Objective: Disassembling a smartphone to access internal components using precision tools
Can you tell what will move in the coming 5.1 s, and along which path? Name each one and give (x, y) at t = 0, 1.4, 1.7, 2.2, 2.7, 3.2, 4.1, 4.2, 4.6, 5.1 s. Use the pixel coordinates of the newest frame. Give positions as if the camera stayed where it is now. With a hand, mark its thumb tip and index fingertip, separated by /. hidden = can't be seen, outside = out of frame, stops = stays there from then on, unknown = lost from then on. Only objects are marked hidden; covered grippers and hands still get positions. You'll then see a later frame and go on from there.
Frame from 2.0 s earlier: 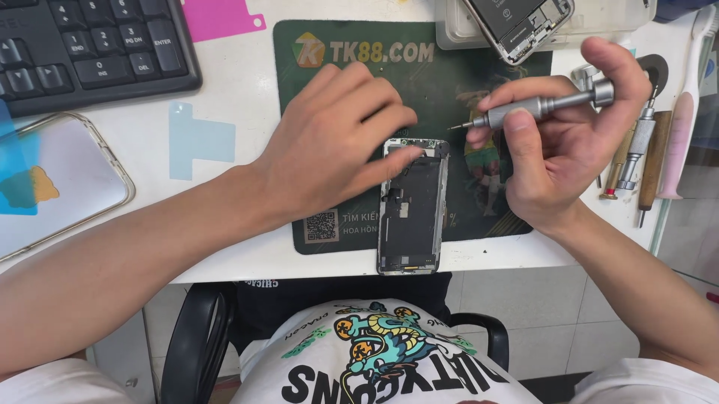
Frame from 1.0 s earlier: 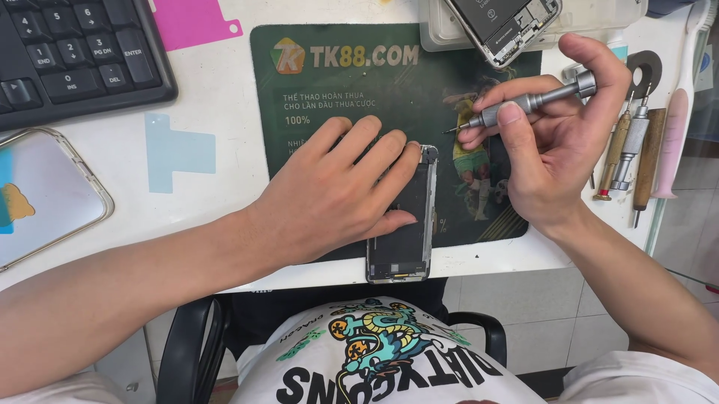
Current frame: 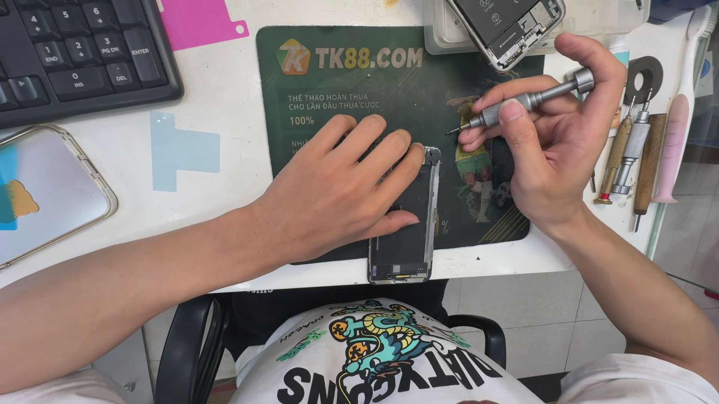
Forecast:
silver precision screwdriver: (525, 103) (526, 103) (524, 106) (526, 104) (523, 105) (544, 109) (594, 122) (594, 121) (588, 116) (588, 116)
curved metal tweezers: hidden hidden hidden hidden hidden hidden (550, 144) (550, 144) (537, 142) (502, 149)
left hand: (415, 215)/(408, 146) (414, 217)/(408, 144) (413, 216)/(408, 152) (413, 215)/(406, 153) (413, 215)/(403, 153) (414, 215)/(406, 152) (413, 209)/(416, 161) stops
right hand: (508, 99)/(557, 55) (510, 101)/(557, 57) (507, 104)/(556, 56) (509, 100)/(557, 56) (506, 100)/(551, 56) (523, 103)/(583, 61) (586, 167)/(566, 153) (558, 163)/(563, 147) (535, 147)/(543, 127) (488, 152)/(489, 122)

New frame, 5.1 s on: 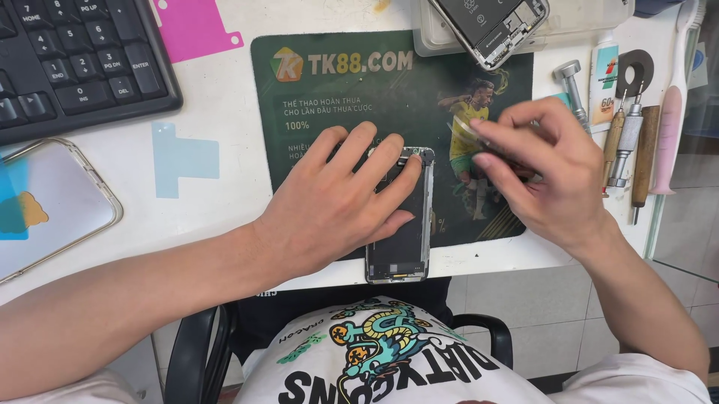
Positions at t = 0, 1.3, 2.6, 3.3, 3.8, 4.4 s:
curved metal tweezers: (494, 147) (490, 155) (477, 156) (479, 161) (480, 162) (537, 164)
right hand: (481, 151)/(480, 121) (486, 149)/(469, 140) (465, 158)/(455, 143) (473, 150)/(453, 149) (474, 152)/(452, 151) (520, 162)/(550, 141)

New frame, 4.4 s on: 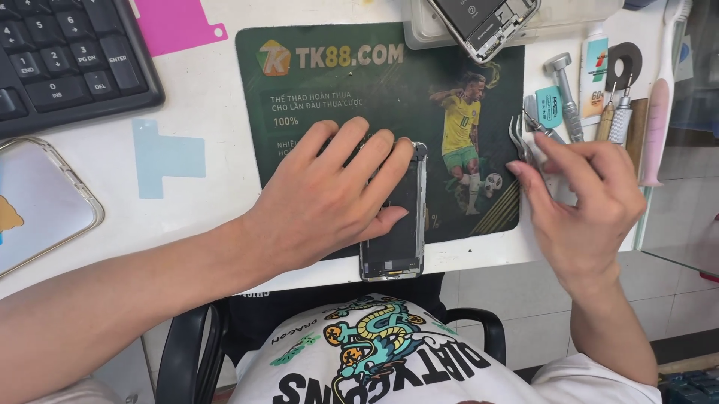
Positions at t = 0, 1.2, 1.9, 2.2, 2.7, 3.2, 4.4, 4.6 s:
silver precision screwdriver: (553, 138) (518, 93) (480, 105) (476, 106) (474, 105) (472, 114) (458, 130) (455, 139)
right hand: (512, 156)/(542, 135) (524, 94)/(541, 78) (442, 110)/(510, 53) (439, 112)/(503, 56) (440, 110)/(502, 56) (441, 120)/(498, 76) (433, 133)/(456, 95) (441, 135)/(441, 115)

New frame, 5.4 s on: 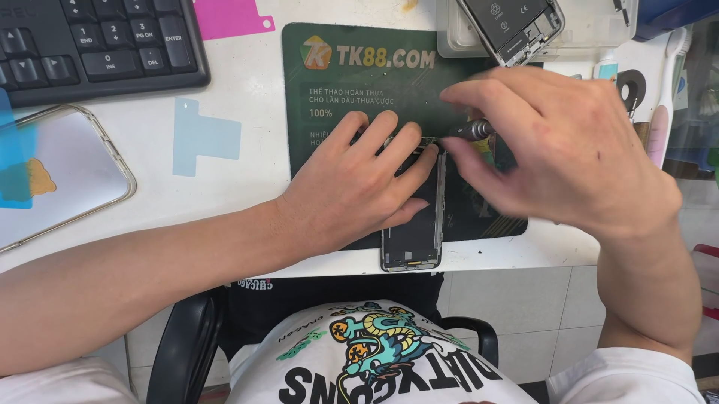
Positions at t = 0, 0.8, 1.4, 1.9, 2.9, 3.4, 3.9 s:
phone screen assembly: (412, 204) (412, 204) (412, 204) (412, 204) (412, 204) (415, 212) (415, 219)
silver precision screwdriver: (479, 130) (478, 127) (479, 134) (483, 127) (539, 145) (542, 187) (578, 176)
left hand: (420, 199)/(420, 145) (419, 199)/(422, 141) (420, 197)/(420, 143) (419, 200)/(424, 145) (382, 227)/(430, 128) (379, 237)/(463, 151) (415, 259)/(407, 176)
right hand: (455, 129)/(463, 98) (424, 108)/(460, 82) (428, 113)/(459, 95) (446, 110)/(460, 78) (482, 122)/(522, 90) (537, 178)/(536, 169) (431, 262)/(453, 193)

